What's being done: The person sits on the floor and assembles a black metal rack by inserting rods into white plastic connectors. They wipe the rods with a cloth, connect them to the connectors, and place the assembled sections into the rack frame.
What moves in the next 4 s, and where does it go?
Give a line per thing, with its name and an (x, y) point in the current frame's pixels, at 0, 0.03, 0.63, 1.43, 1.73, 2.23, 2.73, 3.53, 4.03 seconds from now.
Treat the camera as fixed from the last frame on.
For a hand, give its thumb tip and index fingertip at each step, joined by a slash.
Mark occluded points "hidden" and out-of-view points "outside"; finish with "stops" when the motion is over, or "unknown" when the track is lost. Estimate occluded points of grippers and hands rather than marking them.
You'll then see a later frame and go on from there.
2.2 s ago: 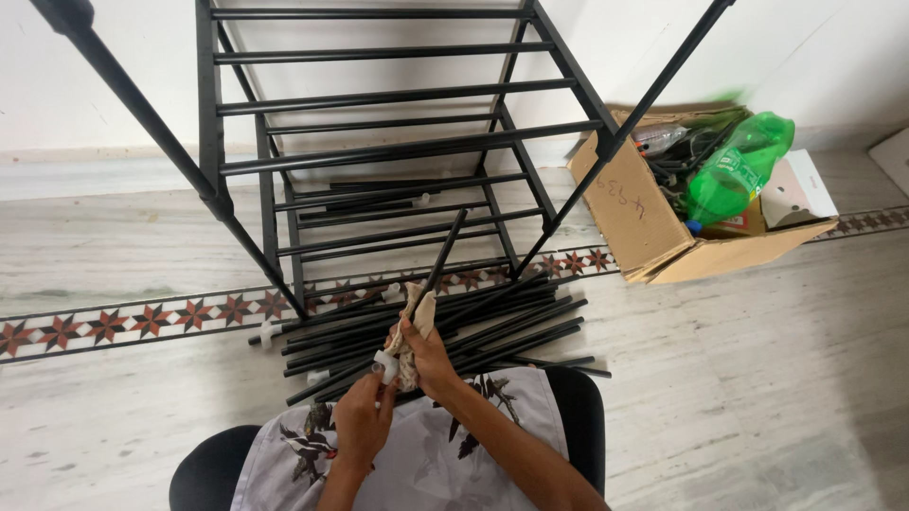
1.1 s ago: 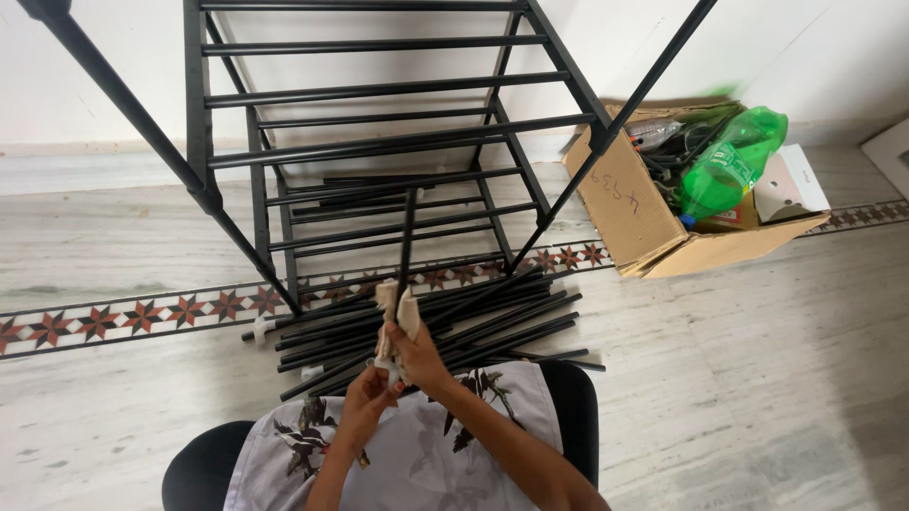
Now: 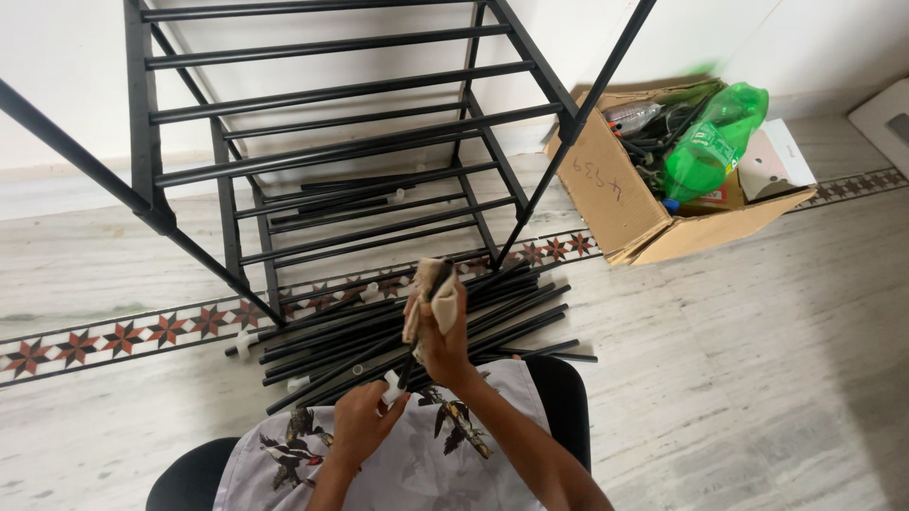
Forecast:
beige wiping cloth: (430, 298) (418, 302) (386, 361) (370, 318) (390, 302) (448, 273) (386, 320) (405, 300) (450, 288)
short black rod with white connector: (422, 324) (418, 320) (333, 385) (324, 379) (326, 377) (335, 362) (342, 372) (335, 362) (356, 360)
left hand: (405, 395)/(385, 399) (405, 396)/(387, 399) (348, 382)/(337, 370) (330, 376)/(322, 369) (337, 374)/(324, 369) (328, 371)/(322, 388) (345, 374)/(333, 392) (335, 368)/(329, 361) (351, 373)/(337, 375)
right hand: (411, 310)/(416, 286) (403, 309)/(407, 288) (372, 377)/(385, 362) (386, 326)/(386, 307) (398, 305)/(401, 305) (468, 269)/(448, 266) (395, 321)/(380, 298) (401, 303)/(391, 297) (457, 276)/(440, 281)

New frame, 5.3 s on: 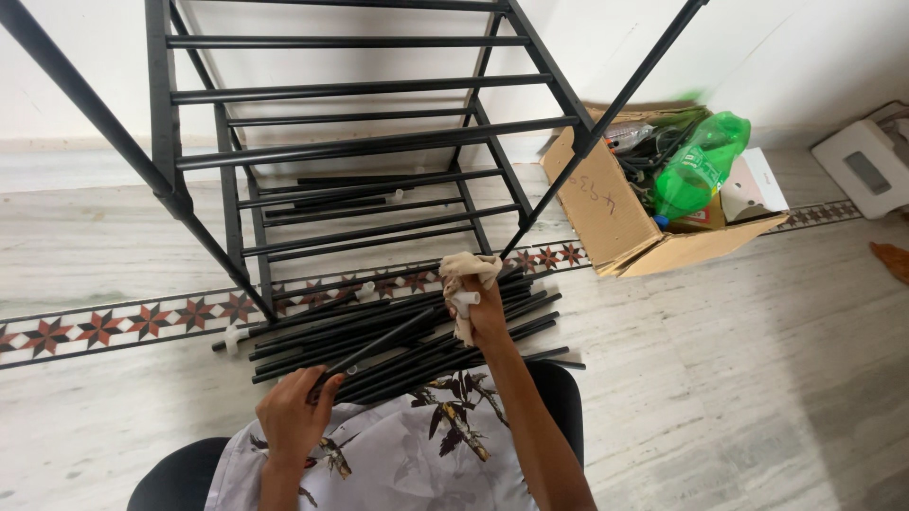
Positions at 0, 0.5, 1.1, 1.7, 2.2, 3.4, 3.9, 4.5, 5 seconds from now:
beige wiping cloth: (466, 281) (450, 287) (438, 293) (432, 289) (374, 326) (385, 310) (369, 337) (381, 342) (360, 375)
short black rod with white connector: (369, 349) (361, 356) (353, 358) (352, 366) (383, 313) (387, 320) (379, 320) (301, 319) (307, 306)
left hand: (341, 374)/(326, 371) (345, 373)/(326, 369) (343, 374)/(328, 376) (348, 378)/(334, 390) (359, 375)/(366, 364) (362, 373)/(374, 385) (374, 379)/(378, 388) (351, 354)/(354, 353) (338, 362)/(340, 359)
right hand: (467, 267)/(456, 274) (445, 286)/(443, 283) (436, 292)/(439, 286) (429, 291)/(429, 282) (379, 318)/(393, 273) (437, 289)/(395, 282) (396, 316)/(373, 307) (429, 296)/(379, 302) (380, 323)/(355, 338)

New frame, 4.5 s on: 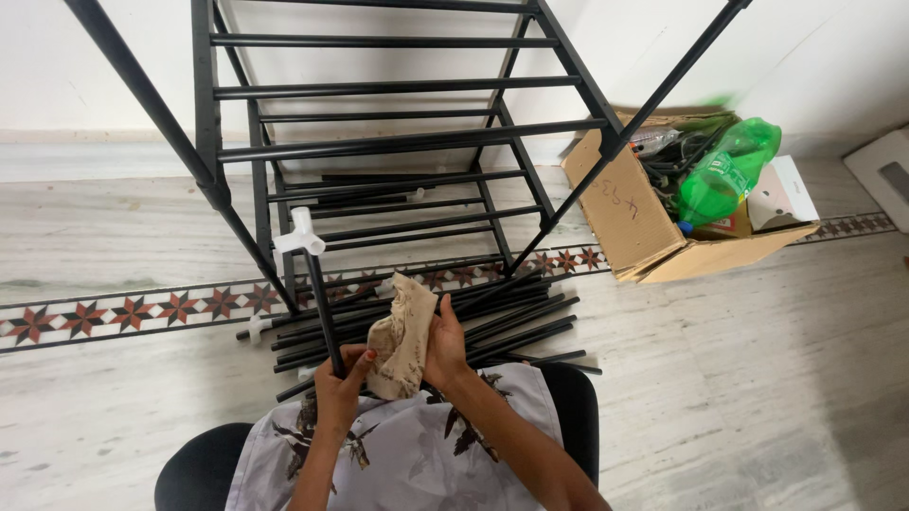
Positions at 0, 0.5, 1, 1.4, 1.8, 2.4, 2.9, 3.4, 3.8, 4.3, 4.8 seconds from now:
beige wiping cloth: (401, 338) (379, 369) (348, 357) (353, 364) (352, 344) (389, 334) (367, 357) (417, 293) (352, 348) (345, 373) (351, 402)
short black rod with white connector: (324, 312) (330, 299) (258, 303) (294, 296) (283, 302) (289, 306) (357, 291) (362, 305) (379, 302) (381, 393) (293, 374)
left hand: (371, 348)/(373, 347) (359, 355)/(360, 352) (313, 347)/(314, 344) (336, 346)/(336, 343) (333, 348)/(331, 345) (344, 356)/(346, 354) (370, 353)/(374, 341) (358, 363)/(368, 349) (349, 369)/(367, 365) (336, 355)/(364, 354) (200, 359)/(218, 355)
right hand: (449, 293)/(399, 298) (399, 319)/(374, 333) (376, 358)/(374, 348) (380, 356)/(385, 350) (358, 427)/(348, 435) (444, 292)/(400, 292) (381, 346)/(359, 351) (419, 311)/(413, 292) (360, 376)/(344, 350) (372, 393)/(343, 395) (385, 416)/(364, 425)

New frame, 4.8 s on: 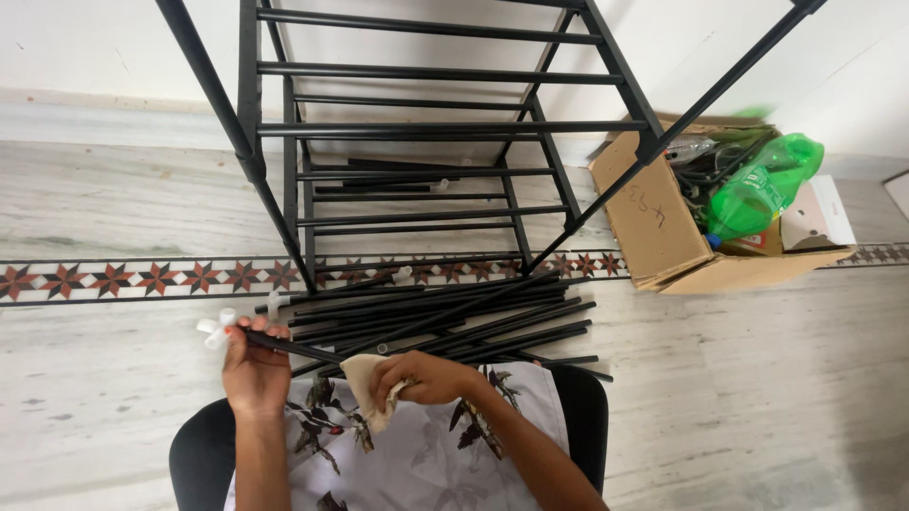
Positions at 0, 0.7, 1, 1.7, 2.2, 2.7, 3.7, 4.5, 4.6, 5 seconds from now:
beige wiping cloth: (369, 386) (414, 306) (440, 294) hidden hidden (428, 283) hidden hidden hidden hidden
short black rod with white connector: (315, 353) (334, 343) (307, 327) (308, 345) (317, 366) (286, 356) (270, 329) (277, 324) (283, 321) (293, 318)
long black rod: hidden hidden hidden hidden (453, 308) (468, 314) (459, 329) (470, 330) (476, 334) (470, 309)
left hand: (227, 330)/(245, 328) (352, 339)/(353, 332) (318, 333)/(318, 317) (321, 338)/(328, 329) (294, 338)/(323, 347) (260, 314)/(278, 288) (266, 300)/(275, 281) (277, 310)/(280, 284) (286, 309)/(287, 286) (294, 303)/(304, 287)
right hand: (401, 403)/(380, 409) (427, 309)/(418, 299) (445, 277)/(439, 282) (407, 338)/(401, 331) (410, 336)/(406, 326) (427, 304)/(424, 282) (418, 324)/(406, 301) (426, 328)/(418, 307) (431, 331)/(423, 310) (430, 310)/(426, 293)

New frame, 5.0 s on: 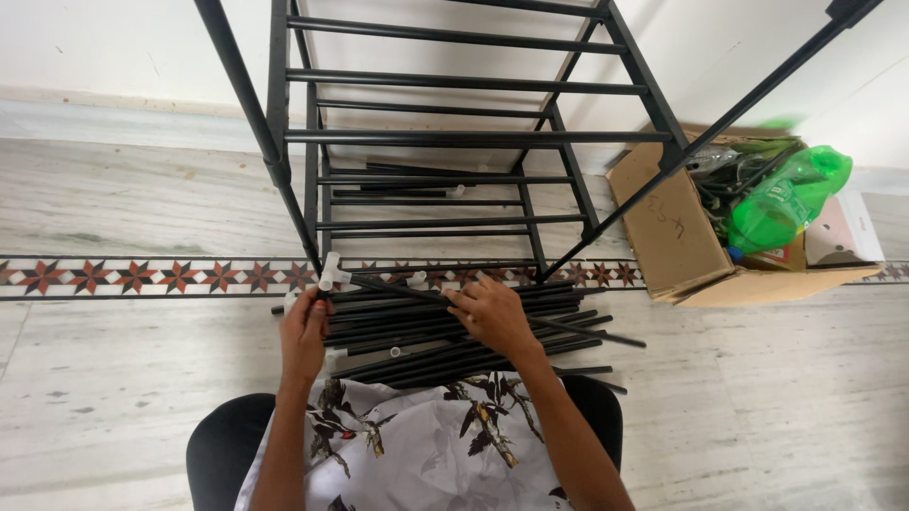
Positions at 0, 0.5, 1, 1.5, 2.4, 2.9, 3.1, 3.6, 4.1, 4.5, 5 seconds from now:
beige wiping cloth: hidden (448, 297) hidden hidden (408, 336) (613, 262) (638, 274) (471, 322) (476, 317) (442, 362) (438, 365)
short black rod with white connector: (315, 315) (308, 324) (308, 345) (286, 340) (261, 368) (237, 354) (253, 357) (294, 352) (274, 354) (258, 356) (201, 409)
long black rod: (490, 311) (483, 307) (478, 274) (480, 246) (450, 333) (424, 304) (456, 277) (489, 229) (470, 232) (466, 224) (339, 187)
long black rod: hidden hidden hidden hidden hidden hidden hidden hidden (464, 305) (429, 358) (427, 361)
left hand: (316, 300)/(326, 285) (301, 302)/(324, 290) (290, 326)/(310, 312) (246, 334)/(257, 333) (265, 368)/(267, 368) (197, 363)/(209, 370) (204, 355)/(219, 362) (238, 345)/(258, 346) (214, 348)/(238, 349) (199, 360)/(221, 351) (131, 455)/(156, 448)
right hand: (450, 311)/(446, 294) (445, 312)/(439, 296) (450, 309)/(453, 302) (438, 335)/(437, 323) (422, 345)/(409, 324) (594, 258)/(605, 256) (628, 268)/(652, 266) (445, 321)/(441, 301) (451, 322)/(445, 310) (420, 372)/(401, 350) (413, 377)/(396, 358)

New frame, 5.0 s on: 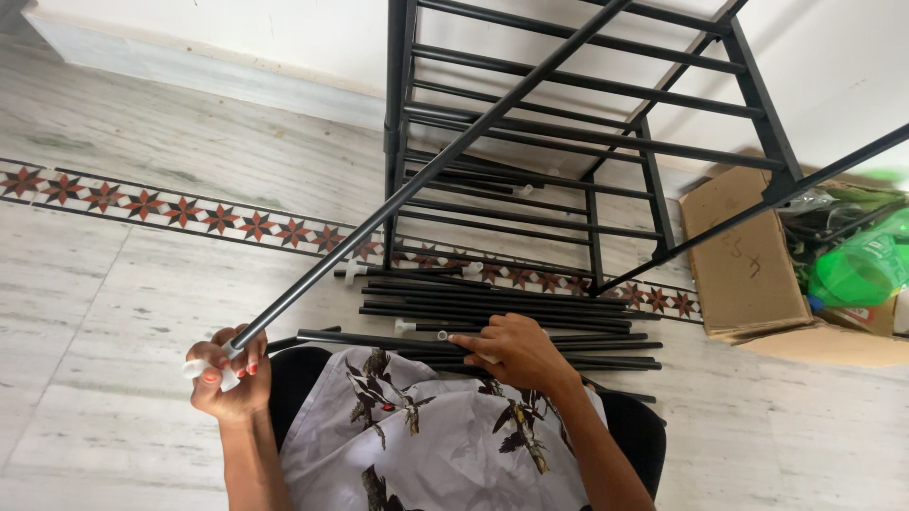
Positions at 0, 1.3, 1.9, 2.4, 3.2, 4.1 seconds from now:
beige wiping cloth: (490, 356) (501, 332) (502, 333) (504, 332) (530, 324) (538, 417)
short black rod with white connector: (273, 348) (330, 341) (261, 329) (247, 312) (398, 278) (381, 290)
long black rod: (433, 168) (470, 426) (466, 305) (396, 232) (541, 265) (509, 256)
long black rod: (480, 351) (501, 331) (505, 331) (505, 330) (549, 333) (491, 361)
left hand: (211, 374)/(230, 373) (309, 325)/(338, 309) (225, 298)/(260, 300) (234, 281)/(251, 286) (405, 247)/(415, 248) (382, 254)/(398, 261)
right hand: (464, 363)/(451, 341) (482, 337)/(472, 317) (483, 335)/(476, 315) (482, 337)/(475, 315) (510, 323)/(506, 304) (513, 406)/(513, 360)

